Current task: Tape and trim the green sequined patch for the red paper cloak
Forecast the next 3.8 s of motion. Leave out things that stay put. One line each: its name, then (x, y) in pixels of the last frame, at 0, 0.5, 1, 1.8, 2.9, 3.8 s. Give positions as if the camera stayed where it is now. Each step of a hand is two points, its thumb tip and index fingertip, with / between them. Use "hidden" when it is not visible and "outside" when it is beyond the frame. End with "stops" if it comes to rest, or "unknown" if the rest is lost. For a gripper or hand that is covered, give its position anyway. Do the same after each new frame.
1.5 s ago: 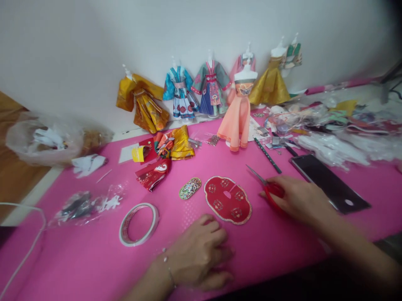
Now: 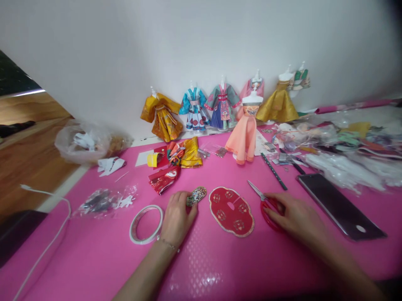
green oval sequin-covered piece: (195, 196) (195, 195) (217, 214) (228, 229) (242, 208) (233, 225)
left hand: (194, 203)/(194, 198) (194, 202)/(192, 195) (209, 222)/(212, 209) (218, 240)/(223, 219) (201, 214)/(204, 206) (219, 244)/(224, 230)
right hand: (266, 205)/(264, 197) (256, 221)/(251, 224) (239, 220)/(235, 205) (233, 239)/(234, 216) (246, 215)/(250, 203) (238, 232)/(239, 213)

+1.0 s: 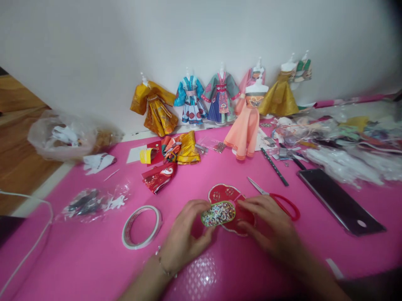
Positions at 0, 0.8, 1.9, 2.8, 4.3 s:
green oval sequin-covered piece: (219, 214) (230, 230) (244, 206) (236, 225) (234, 229)
left hand: (210, 223)/(214, 210) (220, 242)/(226, 221) (202, 216)/(205, 207) (222, 247)/(227, 232) (217, 241)/(222, 228)
right hand: (242, 220)/(238, 204) (236, 240)/(237, 216) (249, 214)/(253, 201) (241, 233)/(242, 213) (240, 241)/(241, 216)

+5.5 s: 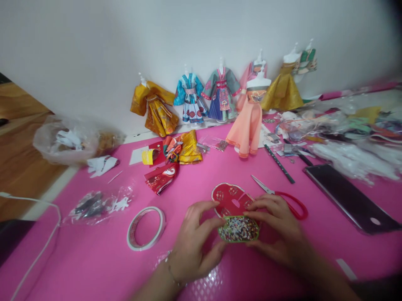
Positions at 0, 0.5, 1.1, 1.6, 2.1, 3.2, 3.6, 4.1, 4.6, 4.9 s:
left hand: (222, 242)/(227, 224) (219, 242)/(226, 229) (220, 240)/(226, 229) (223, 243)/(227, 229) (222, 242)/(228, 227) (218, 238)/(226, 228) (219, 241)/(227, 231) (221, 241)/(228, 229) (223, 244)/(229, 232) (223, 244)/(228, 233)

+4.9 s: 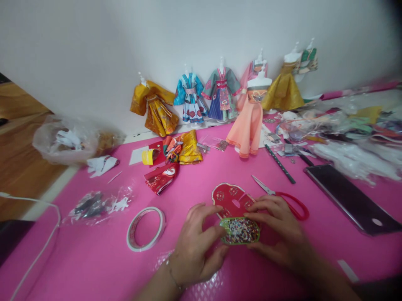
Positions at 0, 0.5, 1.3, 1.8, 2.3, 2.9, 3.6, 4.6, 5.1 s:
red-handled scissors: (275, 194) (275, 194) (275, 194) (275, 194) (275, 194) (275, 194) (272, 194) (295, 269) (288, 269)
green oval sequin-covered piece: (240, 231) (239, 231) (239, 230) (239, 231) (238, 229) (233, 227) (228, 221) (241, 243) (244, 252)
left hand: (223, 245)/(228, 234) (224, 245)/(229, 235) (225, 249)/(231, 237) (221, 243)/(227, 231) (225, 238)/(226, 214) (226, 234)/(228, 216) (221, 228)/(221, 214) (240, 259)/(234, 231) (242, 271)/(242, 238)
right hand: (246, 244)/(245, 217) (246, 245)/(246, 218) (246, 243)/(246, 218) (246, 243)/(245, 218) (245, 242)/(245, 216) (248, 252)/(242, 209) (285, 209)/(275, 196) (305, 283)/(281, 262) (304, 273)/(271, 255)

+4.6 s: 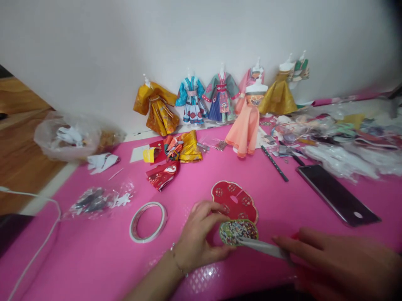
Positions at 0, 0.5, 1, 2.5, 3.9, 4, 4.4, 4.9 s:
red-handled scissors: (286, 254) (280, 254) (278, 253) (284, 240) (278, 243) (278, 243) (277, 241) (283, 228)
green oval sequin-covered piece: (239, 232) (241, 240) (241, 240) (201, 189) (219, 204) stops
left hand: (237, 247)/(232, 222) (239, 257)/(239, 228) (240, 257)/(240, 228) (200, 195)/(195, 188) (218, 212)/(212, 201) stops
right hand: (294, 266)/(274, 248) (294, 257)/(265, 242) (290, 256)/(262, 242) (298, 246)/(280, 241) (287, 247)/(276, 246) (287, 247)/(276, 246) (292, 245)/(275, 245) (294, 236)/(279, 228)

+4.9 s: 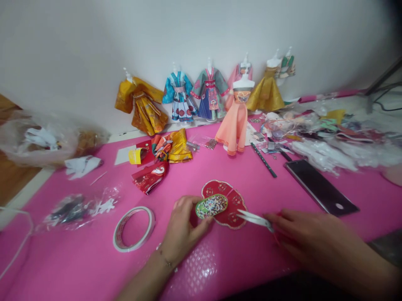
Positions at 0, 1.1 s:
red-handled scissors: (272, 225) (258, 187)
green oval sequin-covered piece: (212, 207) (183, 189)
left hand: (209, 214)/(204, 204) (184, 194)/(176, 196)
right hand: (282, 233)/(268, 225) (263, 194)/(256, 186)

